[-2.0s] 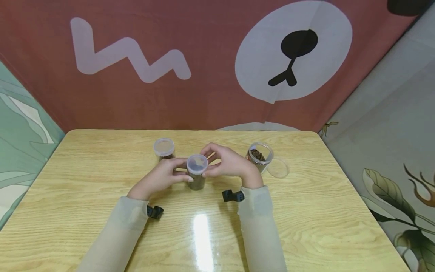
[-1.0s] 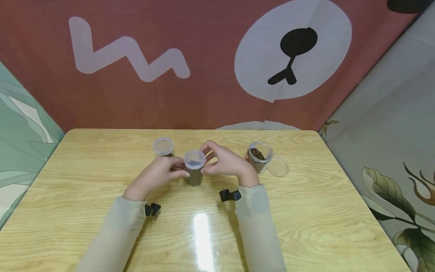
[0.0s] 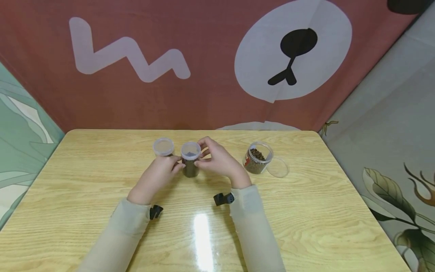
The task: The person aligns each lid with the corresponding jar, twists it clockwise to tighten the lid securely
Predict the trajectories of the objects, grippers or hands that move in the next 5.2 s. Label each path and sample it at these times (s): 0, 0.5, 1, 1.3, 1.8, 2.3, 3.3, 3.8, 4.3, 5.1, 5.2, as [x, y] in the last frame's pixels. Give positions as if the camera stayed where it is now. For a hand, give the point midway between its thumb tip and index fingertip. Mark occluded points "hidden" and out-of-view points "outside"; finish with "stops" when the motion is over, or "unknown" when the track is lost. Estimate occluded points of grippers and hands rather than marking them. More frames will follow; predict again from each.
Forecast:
left hand: [184, 166] [181, 168] [180, 167] [180, 167] [180, 166] [179, 166] [184, 170] [189, 173] [203, 171] [220, 165] [223, 162]
right hand: [197, 154] [194, 152] [193, 150] [192, 149] [190, 148] [190, 148] [194, 147] [205, 145] [222, 142] [267, 142] [272, 143]

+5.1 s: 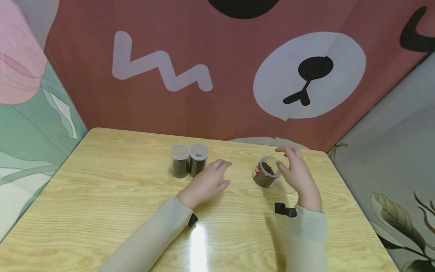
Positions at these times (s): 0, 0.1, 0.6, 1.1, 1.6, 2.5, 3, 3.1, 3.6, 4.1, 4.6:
left hand: [233, 173] [236, 171] [246, 170] [252, 172] [256, 172] [265, 169] [269, 168] stops
right hand: [279, 155] [284, 157] [294, 165] [288, 174] [285, 177] stops

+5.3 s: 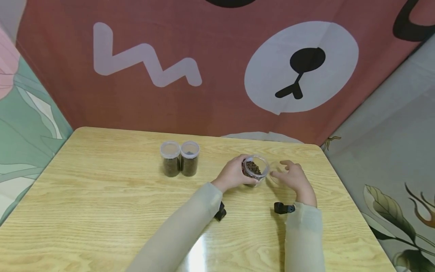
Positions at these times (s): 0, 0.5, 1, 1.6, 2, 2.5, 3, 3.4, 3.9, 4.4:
wide clear labeled jar of brown spices: [254, 170] [250, 174] [245, 177] [239, 180] [235, 182] [231, 185] [228, 186] [226, 187] stops
round transparent plastic lid: [279, 172] [277, 170] [274, 168] [273, 166] [271, 163] [269, 164] [267, 163] [266, 161] [264, 161] [262, 160]
left hand: [257, 169] [252, 174] [248, 176] [241, 180] [238, 182] [234, 185] [231, 187] [228, 187] stops
right hand: [277, 167] [278, 165] [275, 164] [273, 160] [271, 158] [269, 157] [267, 157] [266, 157] [264, 156] [260, 155]

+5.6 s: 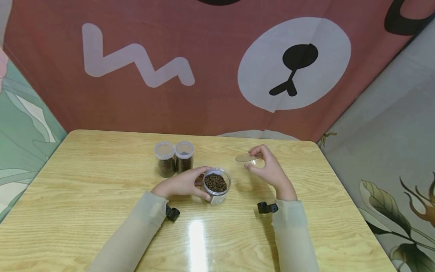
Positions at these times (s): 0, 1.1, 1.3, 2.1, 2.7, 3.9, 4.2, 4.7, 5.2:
round transparent plastic lid: [247, 158] [230, 164] [226, 167] [220, 172] [217, 175] stops
right hand: [250, 161] [234, 172] [231, 175] [226, 180] [226, 185] [218, 177] stops

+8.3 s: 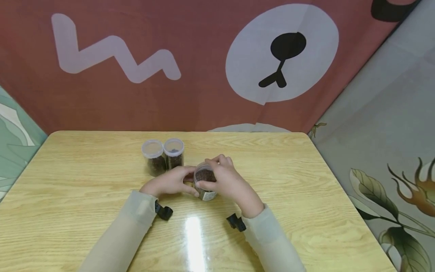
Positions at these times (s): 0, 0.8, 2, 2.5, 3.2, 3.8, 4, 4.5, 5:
right hand: [202, 172] [207, 174] [208, 175] [202, 173] [200, 174] [203, 174] [207, 175] [208, 175] [211, 176]

